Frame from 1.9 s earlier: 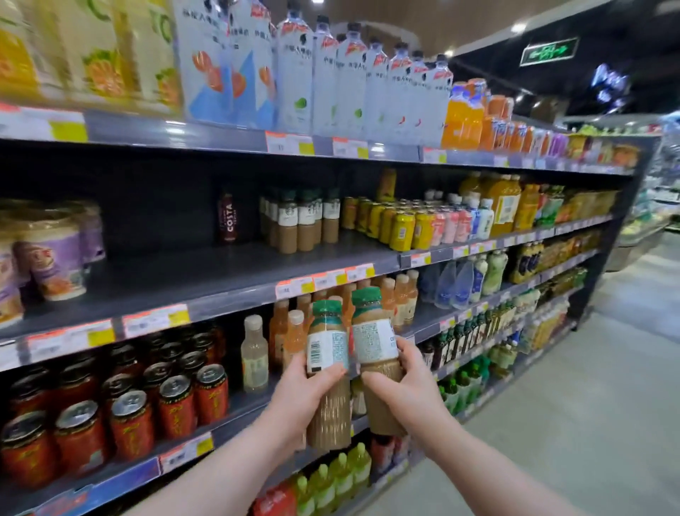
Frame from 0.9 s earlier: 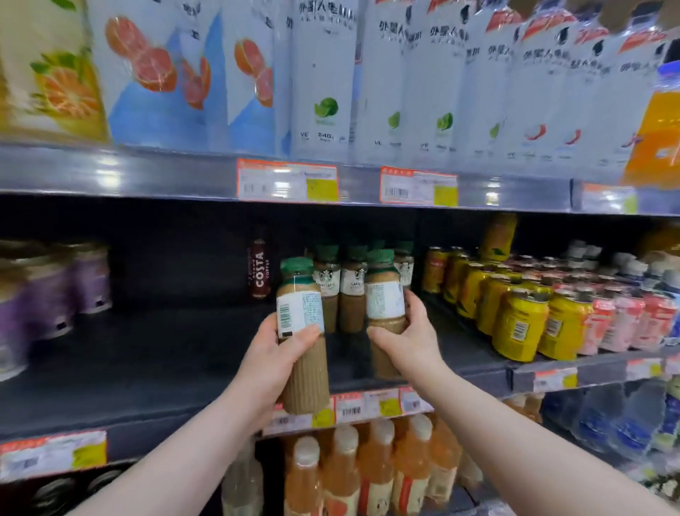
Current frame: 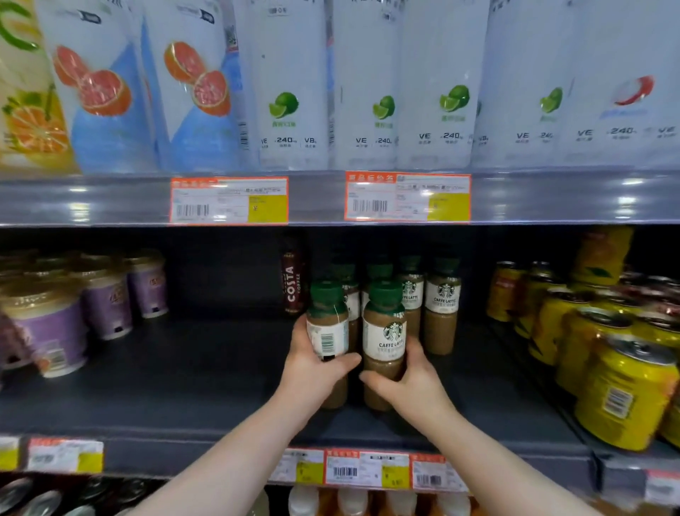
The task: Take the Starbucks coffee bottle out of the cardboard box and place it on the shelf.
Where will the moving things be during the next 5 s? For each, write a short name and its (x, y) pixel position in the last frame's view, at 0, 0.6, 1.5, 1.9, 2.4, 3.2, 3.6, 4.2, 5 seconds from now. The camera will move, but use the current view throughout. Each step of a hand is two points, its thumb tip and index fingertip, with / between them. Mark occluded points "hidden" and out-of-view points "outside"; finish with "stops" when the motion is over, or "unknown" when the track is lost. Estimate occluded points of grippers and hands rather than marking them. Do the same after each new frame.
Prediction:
Starbucks coffee bottle with green cap: (328, 343) (330, 339) (338, 329) (339, 329) (337, 327) hidden hidden hidden hidden
Starbucks coffee bottle with green cap: (384, 343) (385, 340) (381, 330) (380, 328) (381, 332) hidden hidden hidden hidden
left hand: (355, 356)/(316, 309) (352, 370)/(331, 331) (351, 360)/(332, 332) (350, 361)/(324, 327) (287, 404)/(261, 344) unknown
right hand: (358, 374)/(386, 334) (362, 371)/(387, 338) (365, 364)/(385, 332) (364, 363)/(387, 323) (292, 404)/(291, 342) unknown

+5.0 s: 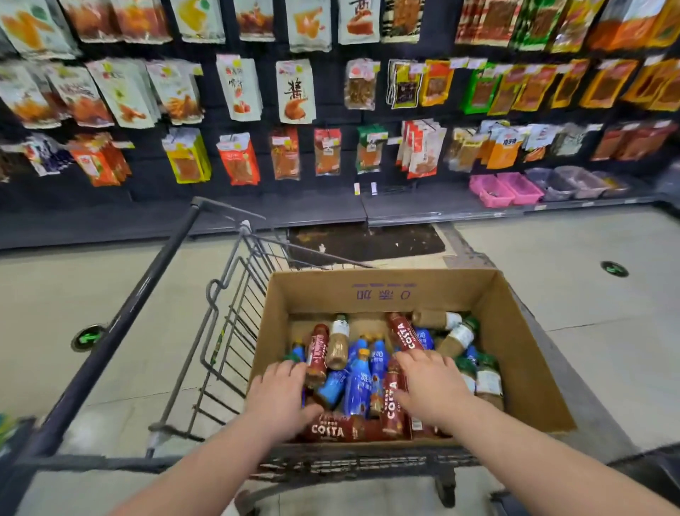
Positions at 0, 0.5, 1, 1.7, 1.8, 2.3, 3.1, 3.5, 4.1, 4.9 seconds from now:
Starbucks coffee bottle with green cap: (338, 343) (338, 343) (338, 343) (344, 350) (335, 351) (262, 361) (260, 362) (295, 345) (447, 393) hidden
Starbucks coffee bottle with green cap: (290, 379) (290, 379) (290, 379) (290, 379) (290, 379) (290, 379) (302, 385) (350, 345) (511, 433) hidden
left hand: (325, 400)/(308, 355) (310, 388)/(294, 355) (312, 378)/(293, 358) (321, 358)/(305, 346) (325, 350)/(310, 345) (269, 342)/(261, 340) (267, 342)/(260, 340) (308, 324)/(298, 319) (469, 384)/(467, 372) unknown
right hand: (389, 387)/(393, 351) (353, 353)/(356, 331) (332, 338)/(348, 332) (334, 349)/(341, 338) (324, 353)/(330, 336) (300, 375)/(306, 369) (288, 384)/(304, 371) (336, 342)/(352, 331) (488, 411)/(522, 406) unknown

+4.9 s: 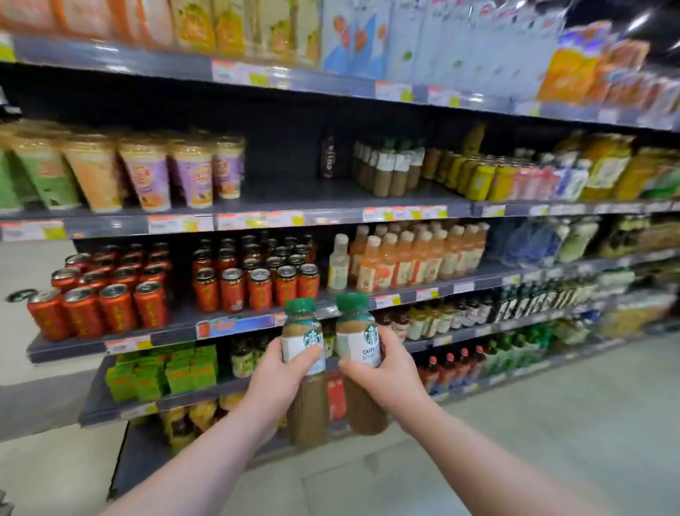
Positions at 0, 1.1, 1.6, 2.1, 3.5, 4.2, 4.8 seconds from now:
Starbucks coffee bottle with green cap: (305, 372) (430, 225) (395, 176) (393, 169) (393, 171) (393, 171) hidden
Starbucks coffee bottle with green cap: (360, 364) (462, 219) (426, 177) (408, 176) (395, 182) (395, 182) hidden
left hand: (317, 344)/(309, 339) (441, 210)/(434, 204) (399, 165)/(393, 156) (397, 165)/(390, 152) (391, 195)/(371, 178) (326, 296)/(282, 271) outside
right hand: (338, 364)/(355, 341) (451, 214)/(462, 205) (420, 171)/(429, 162) (404, 174)/(412, 162) (412, 184)/(419, 160) (343, 269)/(323, 239) (187, 483)/(126, 454)

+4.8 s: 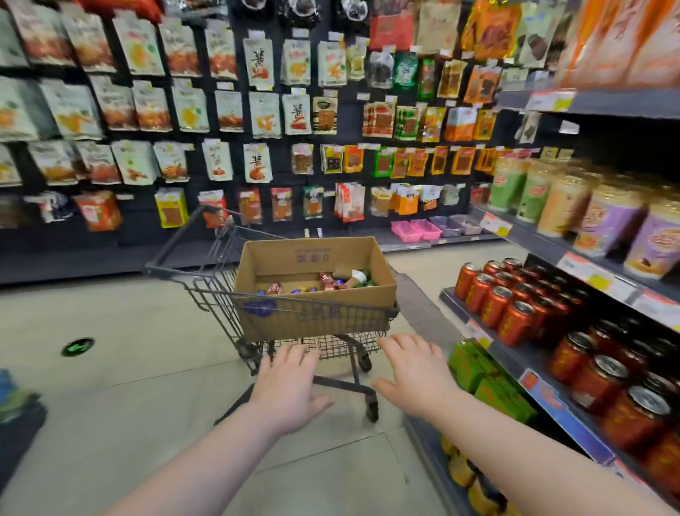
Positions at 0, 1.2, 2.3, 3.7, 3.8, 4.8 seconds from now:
Starbucks coffee bottle with green cap: (356, 280) (356, 280) (356, 280) (315, 279) (312, 281) (308, 263)
Starbucks coffee bottle with green cap: hidden (348, 275) (348, 275) (348, 275) (349, 275) (341, 252)
left hand: (336, 391)/(318, 340) (333, 279)/(324, 262) (327, 264)/(322, 259) (322, 272)/(317, 263) (319, 275)/(314, 266) (313, 257)/(309, 248)
right hand: (367, 373)/(375, 332) (362, 271)/(367, 261) (348, 273)/(356, 270) (344, 266)/(352, 272) (346, 271)/(355, 281) (336, 248)/(350, 245)

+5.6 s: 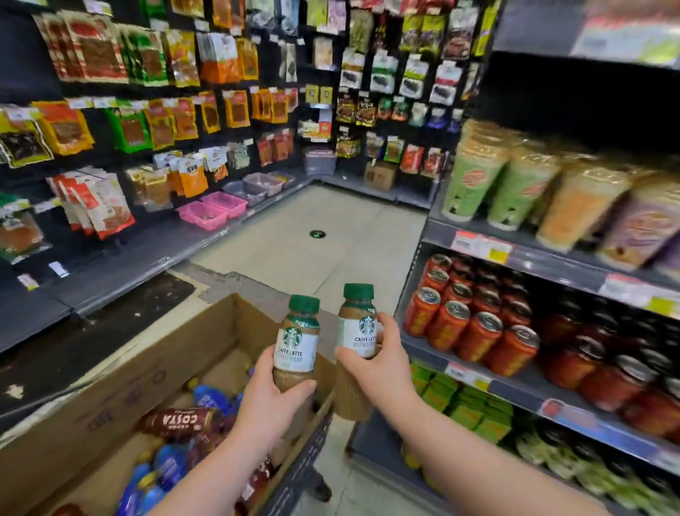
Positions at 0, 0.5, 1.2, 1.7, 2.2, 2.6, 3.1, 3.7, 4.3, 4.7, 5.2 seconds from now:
Starbucks coffee bottle with green cap: (294, 356) outside outside outside outside outside outside outside outside outside outside
Starbucks coffee bottle with green cap: (356, 351) outside hidden outside outside outside outside outside stops
left hand: (314, 382)/(293, 345) outside outside outside outside outside outside outside outside outside outside
right hand: (337, 351)/(367, 314) outside unknown

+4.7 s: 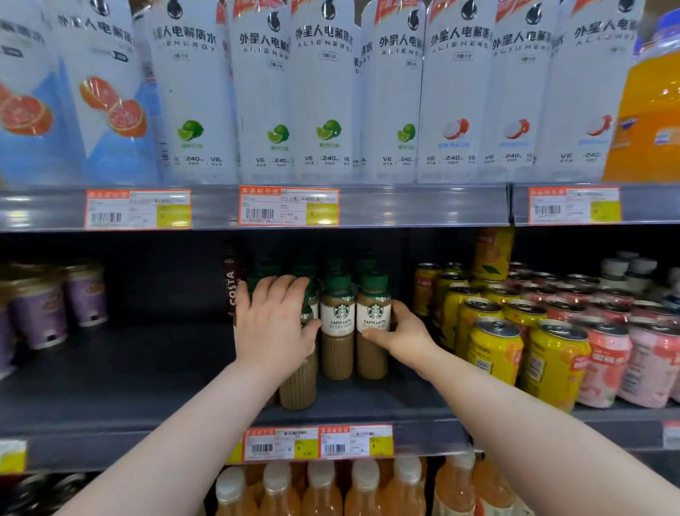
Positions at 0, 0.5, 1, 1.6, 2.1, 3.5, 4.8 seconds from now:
left hand: (314, 319)/(301, 277) (317, 323)/(299, 266) (204, 419)/(172, 348) unknown
right hand: (361, 330)/(377, 302) (364, 323)/(382, 273) (228, 423)/(216, 356) unknown

